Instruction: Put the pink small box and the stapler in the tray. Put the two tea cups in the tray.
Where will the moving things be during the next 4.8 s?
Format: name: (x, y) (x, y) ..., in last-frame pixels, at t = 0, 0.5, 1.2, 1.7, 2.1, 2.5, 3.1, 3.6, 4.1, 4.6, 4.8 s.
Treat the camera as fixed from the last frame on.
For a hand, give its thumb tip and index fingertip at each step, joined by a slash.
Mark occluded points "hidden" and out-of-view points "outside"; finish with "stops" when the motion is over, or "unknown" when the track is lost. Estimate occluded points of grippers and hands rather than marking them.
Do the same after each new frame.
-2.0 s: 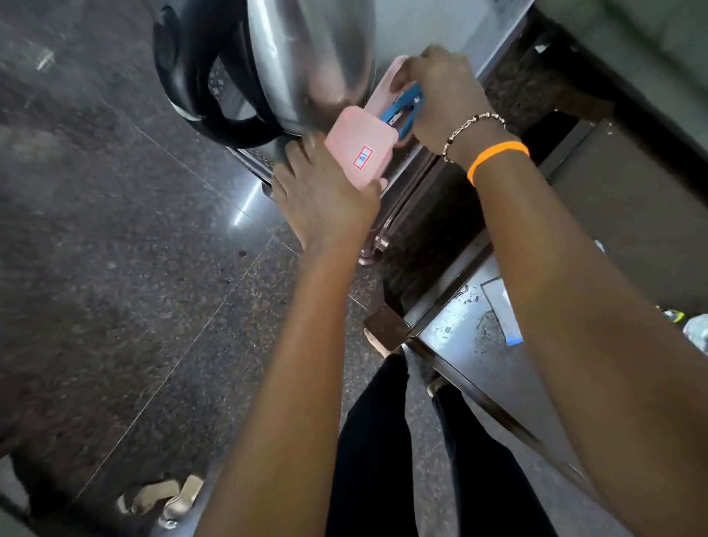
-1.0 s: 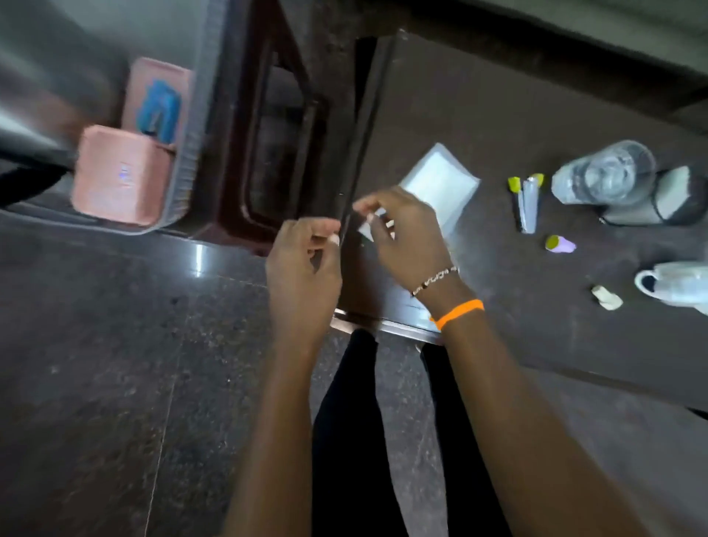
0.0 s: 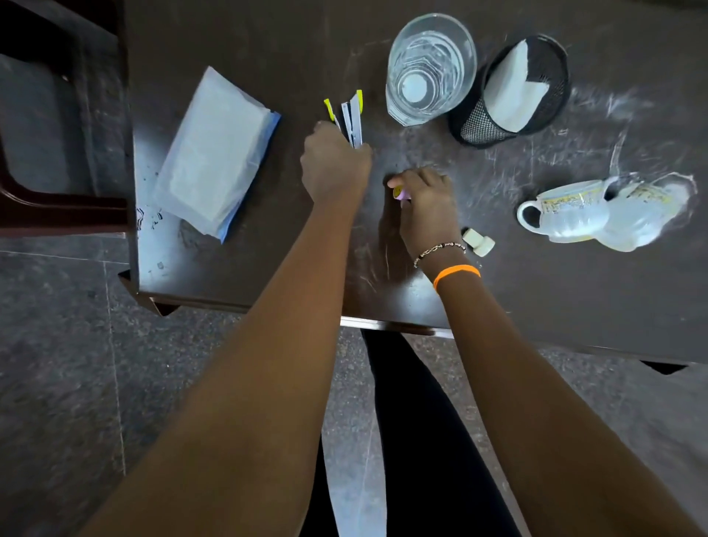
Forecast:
yellow-tipped metal stapler: (348, 122) (233, 159) outside outside outside outside outside stops
small purple and yellow item: (402, 194) (318, 184) outside outside outside outside stops
white tea cup with gold trim: (571, 211) (571, 211) (571, 211) (571, 211) (571, 211) (571, 211) (571, 211) (571, 211) (567, 210) (565, 225) (565, 234)
white tea cup with gold trim: (635, 216) (635, 216) (635, 216) (635, 216) (635, 216) (635, 216) (635, 216) (635, 216) (639, 219) (627, 242) (630, 260)
left hand: (364, 143)/(335, 141) (245, 184)/(232, 198) outside outside outside outside outside/(1, 129) (408, 257)/(429, 256) (545, 211)/(532, 200) (575, 219)/(550, 207) (577, 244)/(548, 208)
right hand: (420, 203)/(393, 182) (319, 185)/(310, 171) outside outside outside outside (49, 138)/(42, 143) (491, 255)/(479, 248) (647, 222)/(646, 240) (604, 241)/(631, 232) (594, 254)/(643, 260)

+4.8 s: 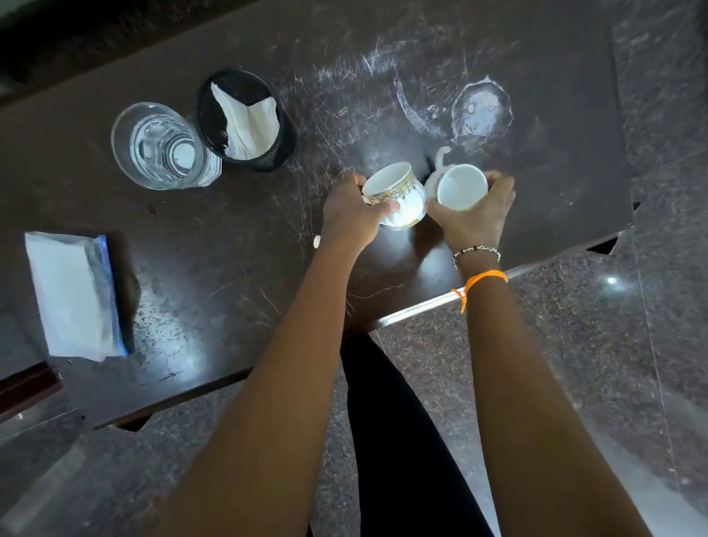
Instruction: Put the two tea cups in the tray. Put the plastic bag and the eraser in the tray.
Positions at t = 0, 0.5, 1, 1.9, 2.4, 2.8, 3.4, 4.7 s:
white tea cup with gold trim: (396, 196) (382, 187) (357, 205) outside outside outside outside hidden
white tea cup with gold trim: (458, 190) (441, 201) (436, 213) outside outside outside outside hidden
left hand: (396, 205)/(366, 183) (373, 203)/(364, 177) (348, 215)/(346, 190) outside outside outside outside (167, 342)/(184, 333)
right hand: (427, 202)/(478, 180) (469, 202)/(474, 210) (486, 199)/(464, 184) outside outside outside outside (300, 260)/(307, 236)

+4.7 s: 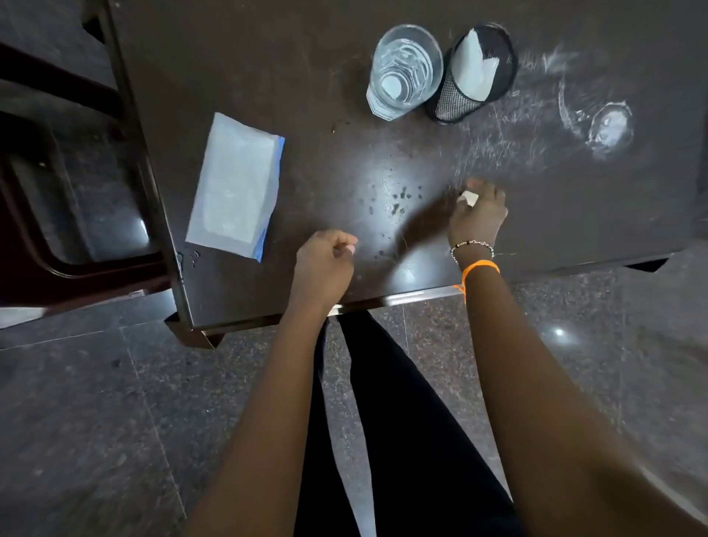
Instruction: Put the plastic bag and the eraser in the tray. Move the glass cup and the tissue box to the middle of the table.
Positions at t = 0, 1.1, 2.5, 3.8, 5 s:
small white eraser: (468, 198) (267, 196) hidden hidden hidden
white plastic bag with blue strip: (236, 186) (247, 191) outside outside hidden
left hand: (344, 245)/(357, 242) (228, 221)/(204, 210) outside outside (420, 124)/(356, 53)
right hand: (465, 204)/(471, 186) (261, 207)/(267, 198) outside outside (456, 116)/(518, 71)

